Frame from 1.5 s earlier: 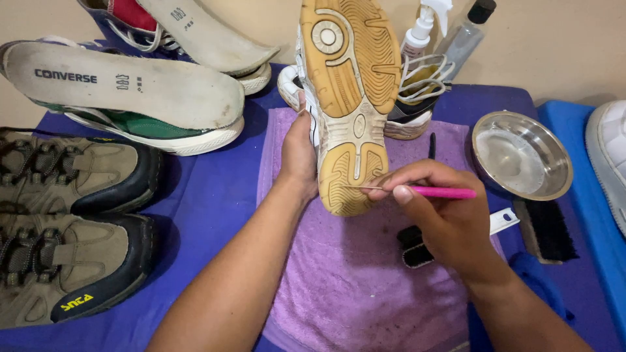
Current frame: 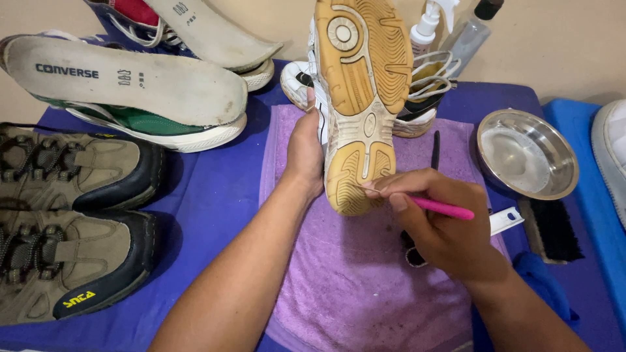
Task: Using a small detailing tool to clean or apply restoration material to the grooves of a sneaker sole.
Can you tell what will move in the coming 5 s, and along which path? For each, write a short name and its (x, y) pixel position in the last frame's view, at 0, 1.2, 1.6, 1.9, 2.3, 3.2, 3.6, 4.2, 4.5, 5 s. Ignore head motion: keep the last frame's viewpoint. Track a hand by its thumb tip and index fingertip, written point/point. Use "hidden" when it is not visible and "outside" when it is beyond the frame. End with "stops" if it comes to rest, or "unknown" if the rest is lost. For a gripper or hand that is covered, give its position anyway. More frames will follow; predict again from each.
white sneaker with tan gum sole: (364, 98) (369, 101) (371, 101) (369, 105) (373, 107) (368, 110) (371, 110) (355, 97) stops
pink-handled metal pick tool: (419, 201) (420, 202) (420, 201) (462, 197) (444, 187) (439, 200) (447, 195) (502, 152) (511, 146) (533, 152)
left hand: (313, 92)/(350, 97) (315, 91)/(353, 91) (314, 90)/(354, 92) (316, 90)/(362, 90) (339, 120)/(352, 111) (338, 121)/(361, 119) (338, 121)/(362, 119) (326, 114)/(346, 116) (326, 111)/(353, 109) (327, 112)/(347, 110)
right hand: (395, 192)/(384, 192) (395, 189)/(386, 195) (396, 188)/(384, 193) (446, 184)/(419, 175) (410, 173)/(413, 168) (403, 186)/(403, 184) (413, 182)/(413, 182) (481, 141)/(467, 141) (507, 135)/(471, 145) (506, 144)/(458, 160)

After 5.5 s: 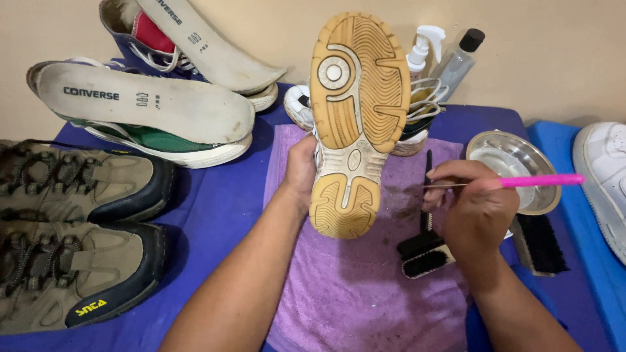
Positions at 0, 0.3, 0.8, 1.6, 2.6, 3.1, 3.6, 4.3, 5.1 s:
white sneaker with tan gum sole: (357, 131) (358, 132) (367, 137) (371, 141) (382, 145) (382, 148) (380, 146) (385, 146) (387, 147)
pink-handled metal pick tool: (506, 182) (466, 213) (425, 225) (426, 222) (460, 217) (487, 189) (485, 181) (485, 200) (493, 182)
left hand: (331, 137)/(354, 133) (334, 137)/(355, 125) (337, 143)/(360, 131) (342, 145)/(361, 133) (349, 147)/(370, 137) (349, 147)/(369, 142) (351, 145)/(372, 143) (353, 145)/(374, 138) (350, 150)/(369, 141)
right hand: (483, 178)/(435, 174) (445, 175)/(424, 172) (395, 200)/(400, 192) (398, 196)/(400, 185) (430, 182)/(422, 177) (448, 166)/(435, 176) (456, 164)/(436, 170) (450, 174)/(438, 175) (464, 164)/(443, 172)

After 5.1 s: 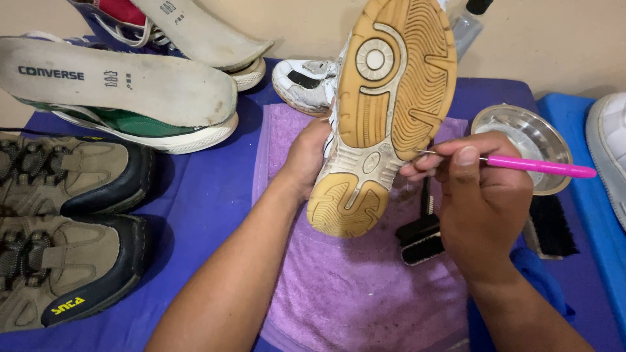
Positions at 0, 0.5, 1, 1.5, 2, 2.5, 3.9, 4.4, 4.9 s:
white sneaker with tan gum sole: (383, 125) (383, 127) (383, 131) (381, 130) (381, 130) (374, 137) (369, 121) (372, 122) (374, 121)
pink-handled metal pick tool: (502, 161) (485, 195) (517, 176) (514, 191) (499, 205) (488, 218) (460, 216) (477, 224) (478, 224)
right hand: (469, 142)/(444, 152) (443, 163)/(438, 163) (482, 147)/(459, 157) (478, 163)/(462, 164) (466, 174)/(461, 164) (460, 179)/(474, 176) (430, 193)/(434, 177) (448, 211)/(438, 186) (453, 203)/(429, 188)

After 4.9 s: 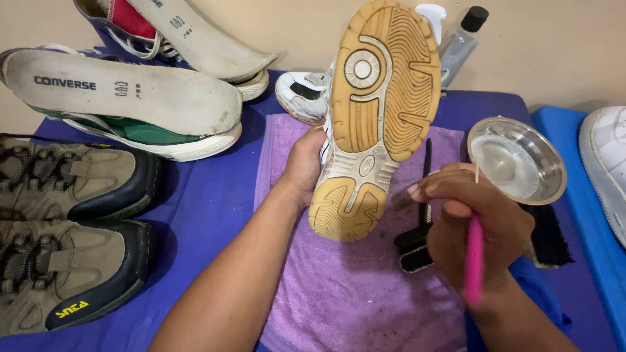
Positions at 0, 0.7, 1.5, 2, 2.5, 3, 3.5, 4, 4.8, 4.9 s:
white sneaker with tan gum sole: (375, 131) (374, 118) (383, 121) stops
pink-handled metal pick tool: (475, 229) (432, 219) (435, 196) (432, 188) (433, 186) (434, 187) (437, 185) (440, 190) (422, 183) (422, 183)
left hand: (340, 132)/(359, 126) (329, 105)/(354, 113) (352, 123)/(375, 124) (355, 126)/(376, 127) (356, 128)/(378, 127) (358, 128)/(378, 127) (357, 128)/(379, 127) (355, 123)/(379, 125) (362, 131)/(377, 121) (363, 131)/(378, 122)
right hand: (451, 209)/(428, 194) (402, 197)/(382, 167) (416, 177)/(425, 167) (408, 172)/(404, 167) (409, 170)/(404, 163) (410, 169)/(405, 164) (415, 169)/(405, 163) (432, 176)/(407, 166) (418, 179)/(421, 169) (416, 179)/(419, 167)

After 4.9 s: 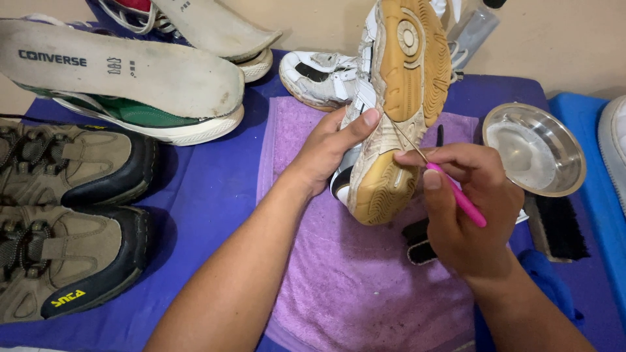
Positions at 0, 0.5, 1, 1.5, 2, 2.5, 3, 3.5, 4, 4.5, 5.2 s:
white sneaker with tan gum sole: (397, 108) (395, 113) (392, 119) (391, 127) (393, 132) (395, 141) (397, 150) (399, 152) (405, 156) (405, 155) (409, 152)
pink-handled metal pick tool: (438, 171) (462, 198) (460, 202) (443, 198) (439, 191) (443, 208) (437, 229) (447, 231) (484, 204) (469, 210) (425, 230)
left hand: (374, 115)/(389, 105) (347, 100)/(376, 98) (345, 104)/(380, 100) (342, 116)/(383, 112) (348, 125)/(382, 116) (346, 132)/(384, 126) (345, 150)/(389, 141) (344, 153)/(390, 144) (352, 158)/(392, 144) (354, 159)/(392, 145) (361, 157)/(392, 143)
right hand: (432, 167)/(436, 154) (458, 185)/(450, 171) (457, 193)/(453, 176) (435, 207)/(441, 183) (429, 197)/(438, 177) (434, 215)/(434, 191) (430, 244)/(424, 212) (444, 252)/(431, 212) (515, 198)/(473, 195) (480, 218)/(455, 196) (394, 236)/(405, 204)

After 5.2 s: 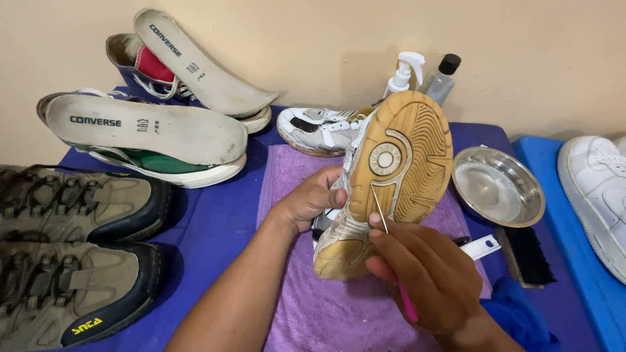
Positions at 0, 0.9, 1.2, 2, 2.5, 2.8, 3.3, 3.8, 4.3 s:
white sneaker with tan gum sole: (385, 191) (384, 190) (380, 189) (349, 165) (349, 167) (358, 171) (360, 174) (370, 165) (365, 165)
pink-handled metal pick tool: (393, 254) (432, 251) (422, 251) (529, 204) (431, 173) (426, 177) (417, 202) (408, 208) (407, 198)
left hand: (344, 196)/(373, 183) (343, 186)/(370, 181) (338, 184)/(364, 184) (314, 163)/(337, 151) (314, 150)/(336, 142) (322, 152)/(342, 144) (321, 163)/(347, 157) (322, 153)/(334, 115) (345, 165)/(335, 108)
right hand: (369, 261)/(376, 234) (423, 262)/(415, 232) (408, 258)/(400, 234) (509, 183)/(485, 181) (412, 174)/(414, 177) (413, 176)/(416, 178) (403, 204)/(398, 179) (376, 208)/(406, 190) (380, 199)/(397, 173)

